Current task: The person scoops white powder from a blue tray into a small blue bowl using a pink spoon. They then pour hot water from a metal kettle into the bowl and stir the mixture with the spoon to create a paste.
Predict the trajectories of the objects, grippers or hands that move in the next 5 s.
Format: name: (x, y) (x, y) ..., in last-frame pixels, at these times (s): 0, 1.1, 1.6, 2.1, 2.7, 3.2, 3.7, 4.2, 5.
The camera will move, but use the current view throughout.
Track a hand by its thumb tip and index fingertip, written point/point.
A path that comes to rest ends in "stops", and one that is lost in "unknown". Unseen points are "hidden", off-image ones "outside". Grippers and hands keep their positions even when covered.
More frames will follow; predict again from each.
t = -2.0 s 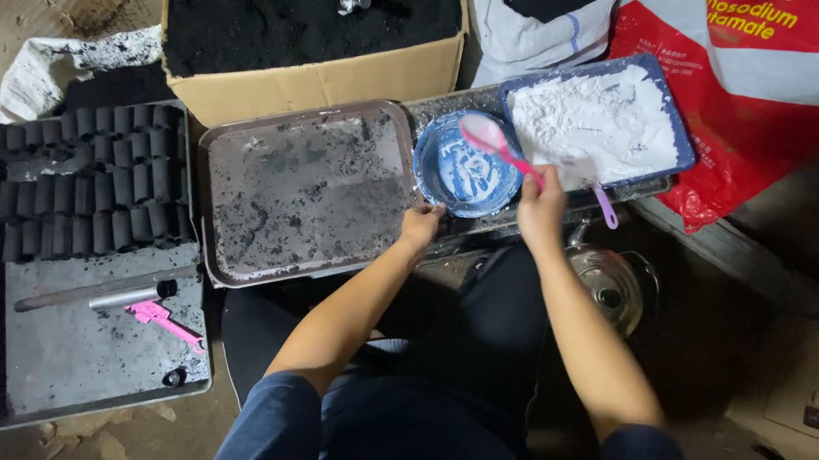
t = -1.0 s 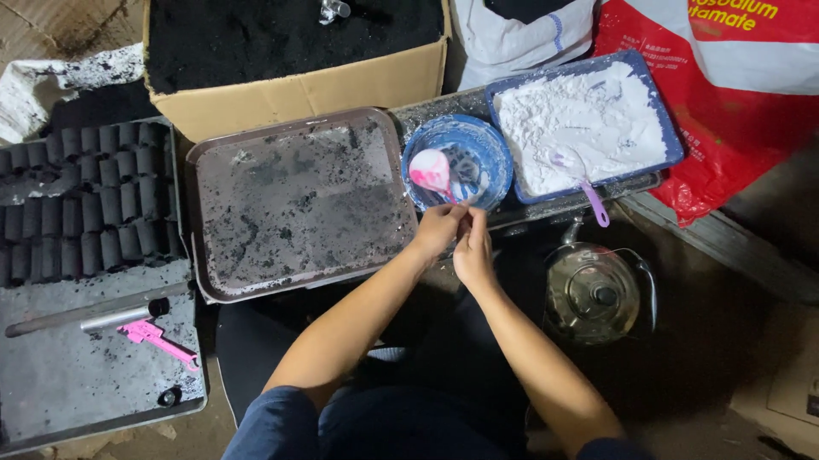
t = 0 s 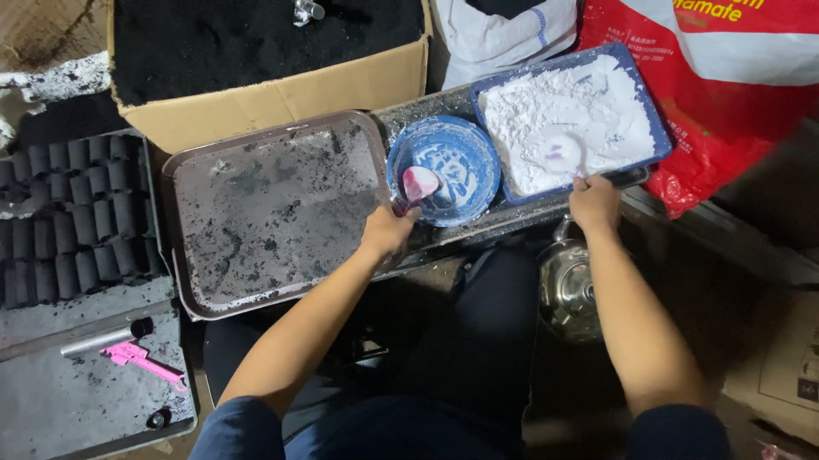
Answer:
purple plastic scoop: (569, 161) (560, 144) (574, 154) (554, 149) (557, 149) (517, 154) (483, 161) (470, 160) (597, 151)
left hand: (417, 212)/(404, 216) (403, 187)/(394, 196) (404, 187)/(396, 195) (401, 185)/(397, 195) (398, 187)/(395, 197) (397, 191)/(398, 203) (388, 194)/(391, 206) (389, 192)/(391, 205) (385, 186)/(386, 198)
right hand: (579, 180)/(582, 184) (570, 164)/(574, 171) (590, 169)/(586, 173) (562, 163)/(554, 168) (565, 163)/(558, 170) (538, 170)/(534, 176) (503, 174)/(500, 179) (495, 178)/(497, 179) (624, 162)/(626, 173)

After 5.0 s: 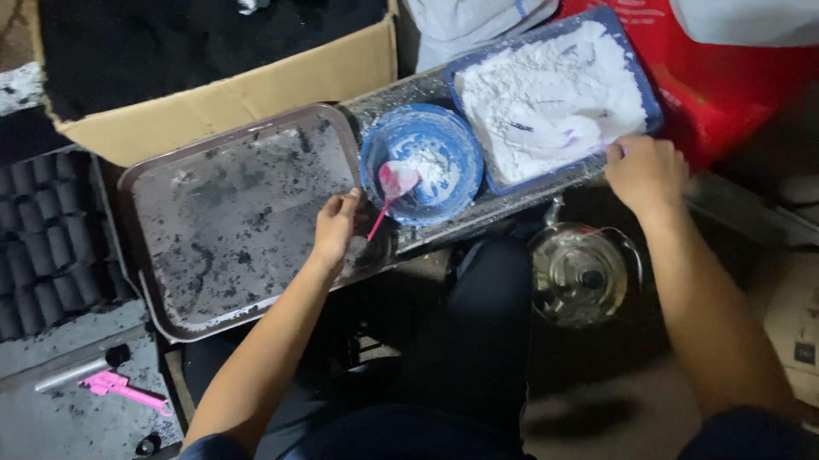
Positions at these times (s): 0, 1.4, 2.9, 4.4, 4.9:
purple plastic scoop: (582, 139) (554, 147) (452, 160) (545, 115) (529, 125)
left hand: (355, 192)/(358, 204) (358, 194)/(362, 205) (354, 197)/(358, 208) (344, 195)/(348, 206) (339, 196)/(344, 208)
right hand: (612, 148)/(615, 158) (567, 152)/(570, 149) (475, 170)/(473, 169) (556, 140)/(557, 137) (535, 142)/(537, 139)

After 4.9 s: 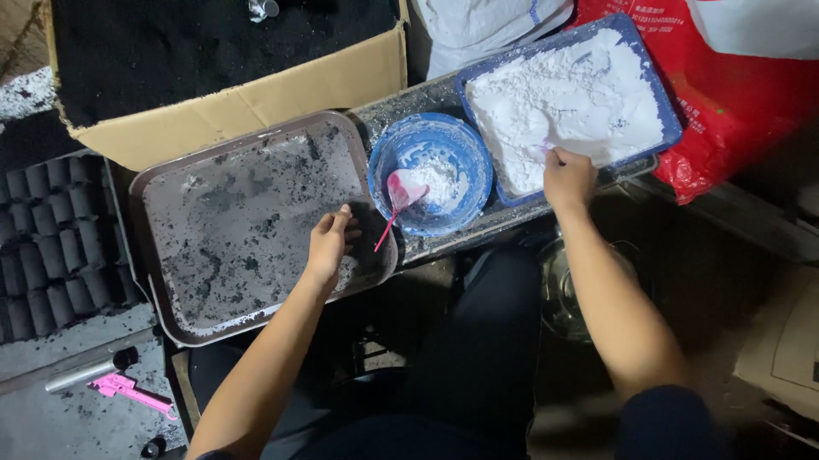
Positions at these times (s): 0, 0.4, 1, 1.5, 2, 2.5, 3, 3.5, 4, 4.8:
purple plastic scoop: (543, 138) (534, 141) (557, 141) (491, 178) (454, 195) (491, 175) (557, 173) (560, 186) stops
left hand: (347, 207)/(352, 217) (347, 206)/(352, 217) (348, 208)/(353, 219) (347, 206)/(352, 217) (347, 210)/(353, 219) (345, 209)/(352, 219) (355, 212)/(362, 221) (377, 221)/(361, 223) (381, 225)/(375, 230) (374, 226)/(377, 232)
right hand: (548, 154)/(550, 150) (533, 150)/(535, 150) (551, 151)/(549, 151) (499, 189)/(500, 180) (483, 196)/(475, 193) (511, 185)/(507, 180) (585, 188)/(587, 174) (625, 294)/(635, 283) (651, 301)/(648, 299) (616, 299)/(620, 306)

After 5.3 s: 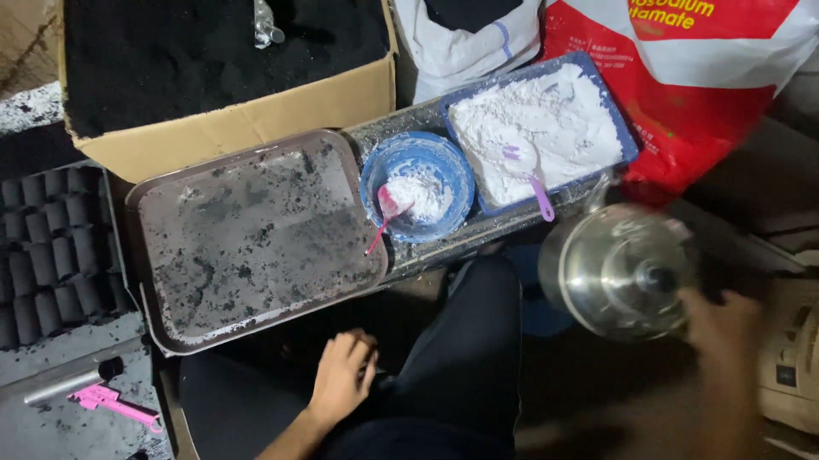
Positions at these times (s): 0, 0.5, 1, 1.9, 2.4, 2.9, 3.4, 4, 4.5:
metal kettle: (621, 272) (652, 226) (590, 228) (538, 195) (515, 186) (514, 184) (525, 188) (514, 198) (512, 192)
left hand: (373, 356)/(375, 346) (375, 377)/(370, 367) (374, 375)/(369, 365) stops
right hand: (681, 292)/(726, 296) (749, 180)/(736, 199) (611, 178)/(644, 224) (523, 144)/(573, 128) (498, 145)/(556, 120) (505, 142)/(558, 116) (507, 148)/(563, 125) (495, 160)/(553, 137) (501, 152)/(557, 130)

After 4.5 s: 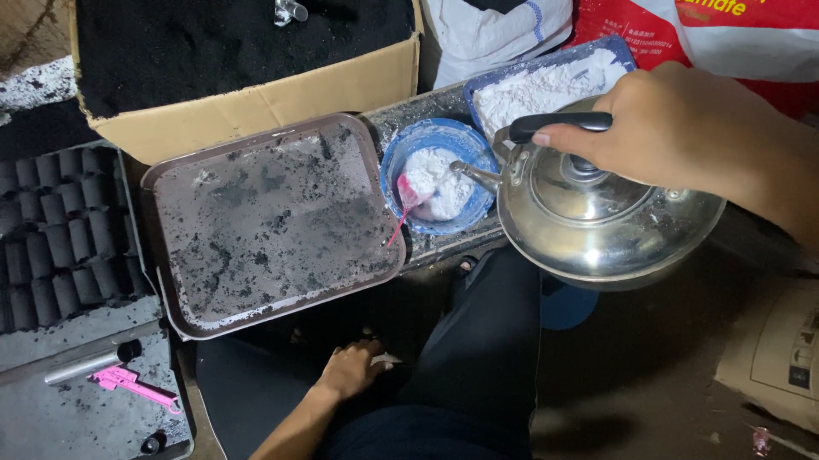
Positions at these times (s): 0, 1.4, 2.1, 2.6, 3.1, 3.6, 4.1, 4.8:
metal kettle: (608, 195) (611, 201) (622, 211) (666, 270) (700, 317) (608, 298) (588, 288) (578, 287)
right hand: (551, 142)/(610, 119) (551, 147)/(612, 120) (602, 147)/(675, 193) unknown

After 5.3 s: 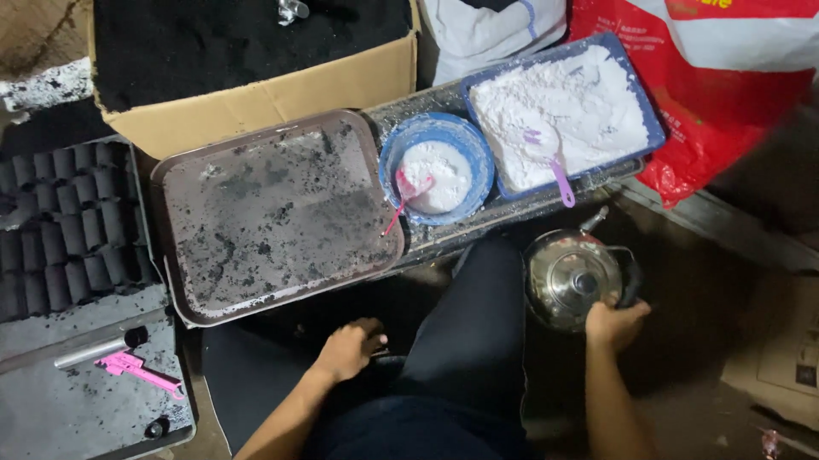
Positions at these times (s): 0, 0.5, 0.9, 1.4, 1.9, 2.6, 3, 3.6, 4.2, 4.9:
pink spoon: (406, 193) (406, 193) (407, 193) (450, 174) (399, 173) (371, 202) (339, 175) (308, 220) (351, 187) (340, 212)
small round blue bowl: (436, 169) (436, 169) (435, 169) (432, 170) (390, 180) (347, 196) (322, 210) (317, 221) (303, 209) (316, 212)
left hand: (384, 339)/(382, 332) (363, 188)/(359, 184) (386, 178)/(383, 180) (386, 183)/(375, 172) (342, 205)/(328, 192) (299, 230)/(297, 223) (277, 243)/(260, 230) (271, 248)/(258, 239) (258, 244)/(242, 234) (278, 250)/(267, 243)
right hand: (614, 299)/(632, 303) (448, 236)/(474, 224) (398, 197)/(411, 207) (462, 200)/(466, 200) (423, 208)/(424, 201) (383, 218)/(398, 215) (353, 188)/(369, 190) (333, 233)/(347, 238) (367, 205)/(377, 211) (351, 236)/(365, 235)

